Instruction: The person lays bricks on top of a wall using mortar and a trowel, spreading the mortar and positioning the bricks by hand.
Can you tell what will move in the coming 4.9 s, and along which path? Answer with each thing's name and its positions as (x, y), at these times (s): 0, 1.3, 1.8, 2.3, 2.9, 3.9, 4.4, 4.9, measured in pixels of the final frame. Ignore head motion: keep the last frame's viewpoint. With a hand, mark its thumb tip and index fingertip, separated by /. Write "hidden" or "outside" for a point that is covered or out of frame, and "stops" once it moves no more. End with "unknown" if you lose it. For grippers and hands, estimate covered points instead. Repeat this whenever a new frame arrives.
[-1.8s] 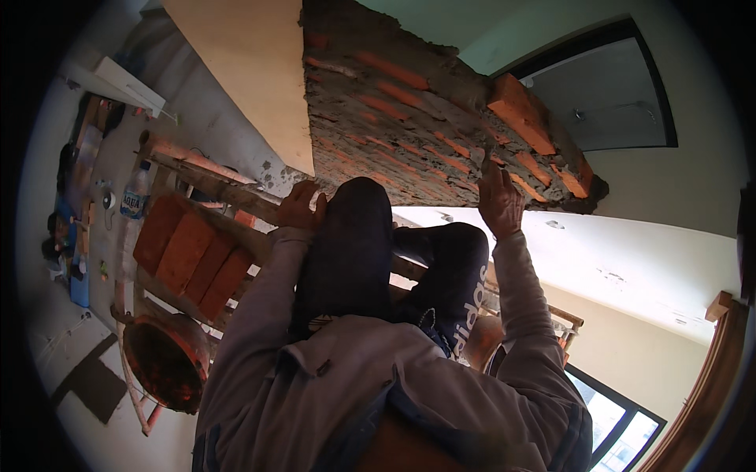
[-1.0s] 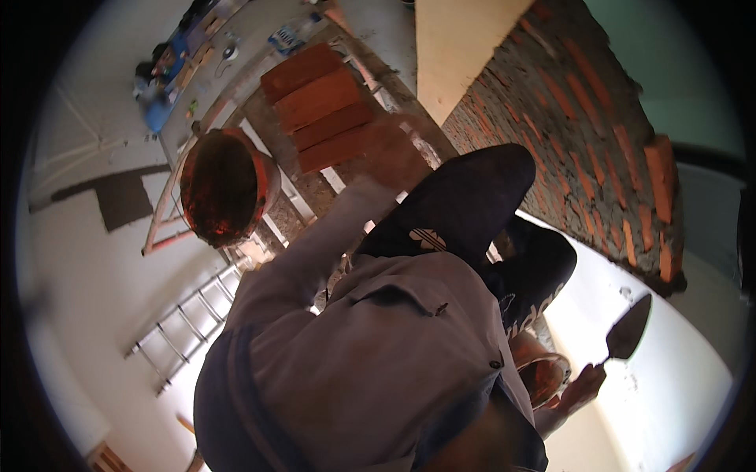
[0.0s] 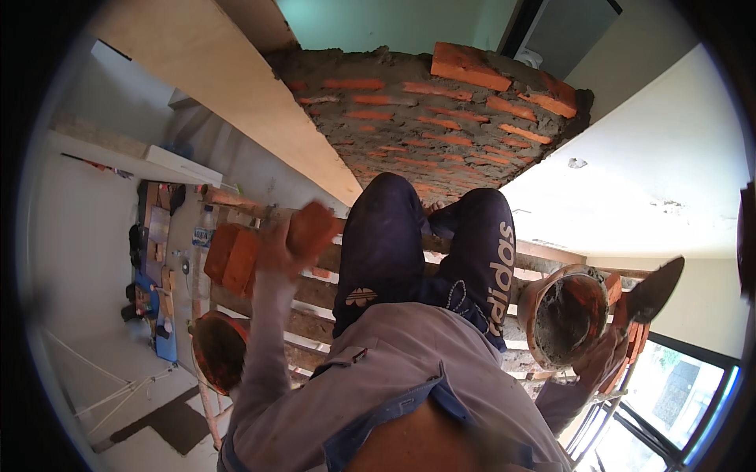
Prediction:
steel trowel with wooden handle: (651, 297) (387, 7) (387, 15) (373, 30) (377, 31) (388, 17) (358, 28) (375, 21)
red clay brick: (310, 234) (379, 56) (376, 57) (374, 59) stops
left hand: (313, 252)/(291, 218) (341, 75)/(351, 43) (343, 74)/(348, 46) (347, 71)/(349, 46) (350, 72)/(348, 49) (354, 71)/(353, 49) (353, 72)/(352, 56) (350, 73)/(349, 55)
right hand: (612, 332)/(611, 326) (417, 51)/(418, 33) (401, 54)/(401, 39) (406, 51)/(404, 42) (415, 50)/(405, 32) (417, 54)/(413, 38) (389, 48)/(399, 43) (414, 59)/(418, 50)

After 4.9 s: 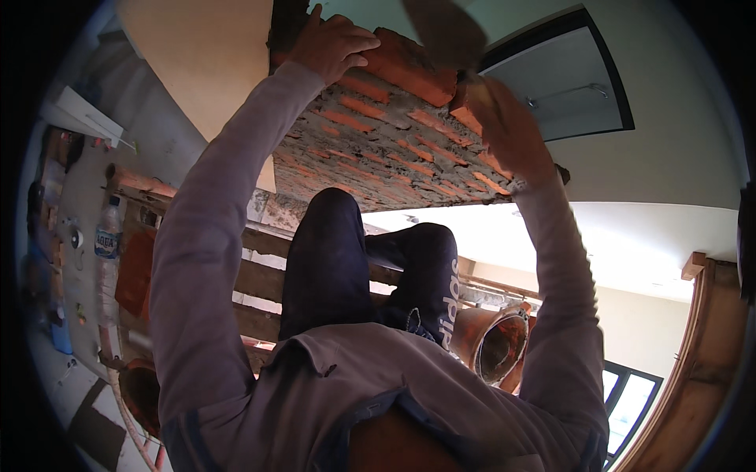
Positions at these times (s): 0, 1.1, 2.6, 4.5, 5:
steel trowel with wooden handle: (452, 38) (444, 164) (504, 12) (462, 216) (467, 223)
red clay brick: hidden hidden (184, 285) (215, 283) (391, 11)
left hand: (361, 63)/(370, 42) (394, 68)/(403, 44) (342, 247)/(335, 234) (221, 310)/(192, 273) (335, 16)/outside
right hand: (475, 109)/(475, 95) (463, 210)/(467, 204) (532, 88)/(530, 65) (456, 250)/(439, 247) (457, 256)/(441, 253)

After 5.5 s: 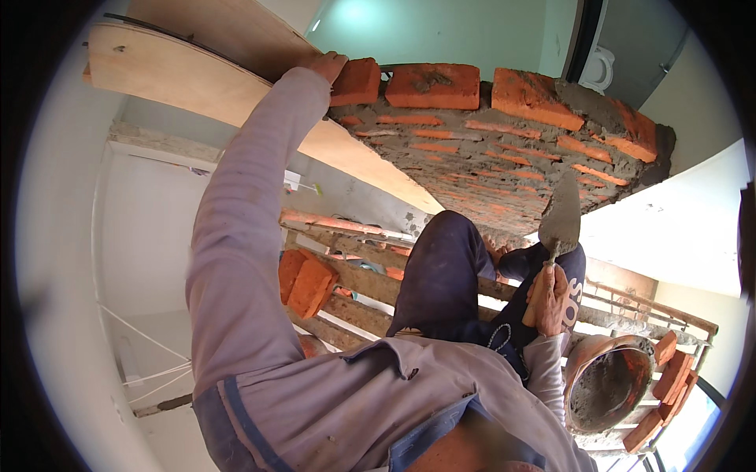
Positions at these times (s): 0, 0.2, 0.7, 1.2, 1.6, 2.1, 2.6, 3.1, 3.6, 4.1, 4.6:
steel trowel with wooden handle: (560, 222) (561, 221) (552, 210) (324, 52) (330, 65) (306, 42) (318, 75) (319, 54) (329, 68) (333, 55) (321, 73)
left hand: (323, 95)/(344, 60) (324, 97)/(344, 61) (333, 103)/(345, 63) (363, 97)/(347, 79) (362, 98)/(346, 83) (360, 110)/(348, 91) (356, 115)/(344, 94) (355, 117)/(345, 94) (358, 122)/(346, 96) (352, 124)/(344, 94) (353, 127)/(341, 97)
right hand: (552, 266)/(541, 268) (551, 266)/(542, 271) (545, 273)/(542, 262) (385, 77)/(373, 55) (369, 61)/(360, 53) (334, 60)/(328, 50) (336, 68)/(345, 63) (326, 69)/(329, 58) (357, 66)/(365, 61) (336, 65)/(335, 54) (339, 72)/(348, 66)

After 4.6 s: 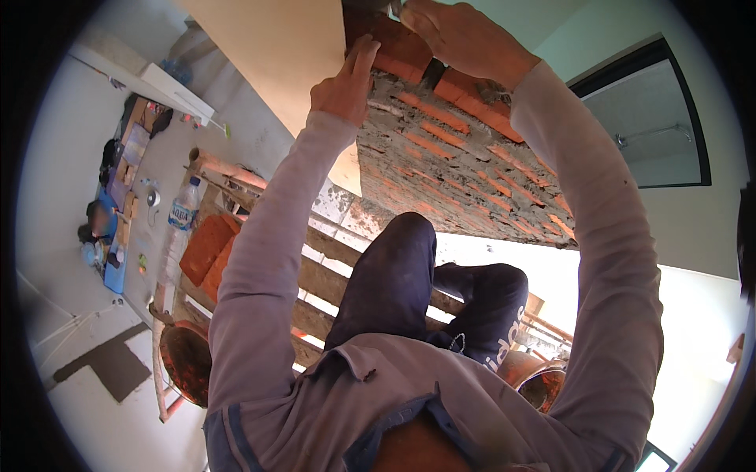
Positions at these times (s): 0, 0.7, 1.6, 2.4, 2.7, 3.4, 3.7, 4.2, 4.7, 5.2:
steel trowel with wooden handle: (383, 6) (493, 85) (403, 151) (522, 128) (461, 36) (616, 376) (551, 405) (519, 399) (529, 397) (616, 216)
left hand: (359, 84)/(372, 44) (340, 69)/(359, 35) (347, 76)/(384, 39) (365, 74)/(389, 44) (391, 69)/(403, 43) (498, 235)/(503, 223) (523, 371)/(523, 349) (513, 378)/(521, 355) (505, 358)/(518, 335) (349, 221)/(340, 202)
right hand: (412, 20)/(415, 18) (504, 165)/(511, 144) (398, 184)/(407, 173) (536, 197)/(542, 180) (508, 55)/(495, 46) (613, 426)/(622, 410) (545, 437)/(547, 434) (516, 424)/(517, 423) (515, 442)/(519, 430) (615, 286)/(620, 261)

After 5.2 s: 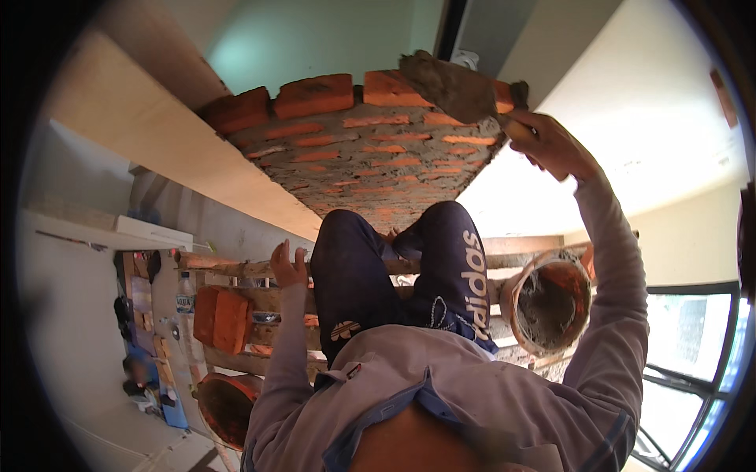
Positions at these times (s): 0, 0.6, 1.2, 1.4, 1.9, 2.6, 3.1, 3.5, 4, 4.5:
steel trowel with wooden handle: (461, 94) (411, 81) (399, 99) (425, 103) (430, 105) (382, 172) (420, 72) (393, 56) (593, 295) (551, 309)
left hand: (301, 250)/(288, 240) (303, 252)/(292, 242) (310, 245)/(301, 240) (310, 244)/(302, 240) (310, 246)/(302, 242) (304, 254)/(298, 248) (309, 249)/(301, 244) (308, 248)/(300, 243) (286, 241)/(281, 235) (284, 235)/(276, 234)
right hand: (514, 145)/(505, 125) (448, 137)/(433, 103) (437, 163)/(423, 129) (463, 169)/(446, 131) (450, 166)/(440, 135) (396, 202)/(401, 196) (454, 108)/(449, 91) (440, 54)/(422, 49) (619, 324)/(620, 325) (566, 329)/(571, 336)

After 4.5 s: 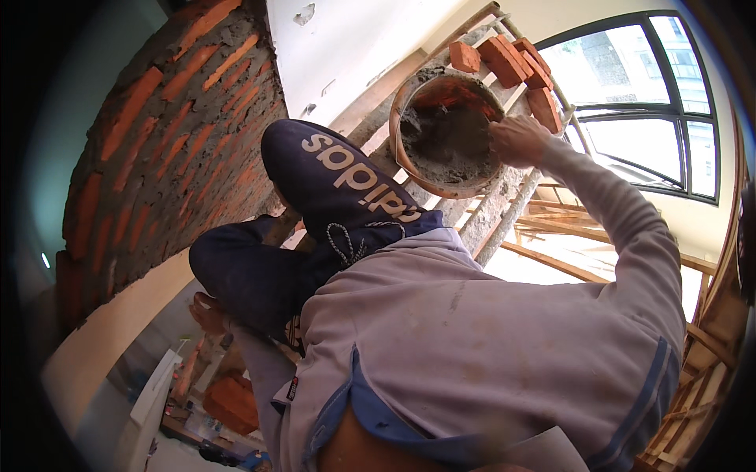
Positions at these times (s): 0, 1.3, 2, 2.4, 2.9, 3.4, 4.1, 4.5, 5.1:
steel trowel with wooden handle: (465, 136) (109, 114) (77, 189) (84, 188) hidden (40, 251) (75, 212) (70, 201) (121, 200)
left hand: (197, 292)/(193, 297) (203, 274)/(200, 278) (118, 256)/(95, 254) (81, 249)/(66, 242) (78, 249)/(65, 240) (77, 251)/(70, 243) (77, 252)/(68, 247) (76, 255)/(68, 248) (81, 263)/(66, 251)
right hand: (497, 146)/(508, 148) (162, 70)/(180, 73) (130, 171)/(101, 169) (140, 171)/(117, 170) (45, 249)/(49, 238) (66, 243)/(62, 231) (134, 217)/(105, 205) (135, 191)/(96, 194) (161, 220)/(164, 205)

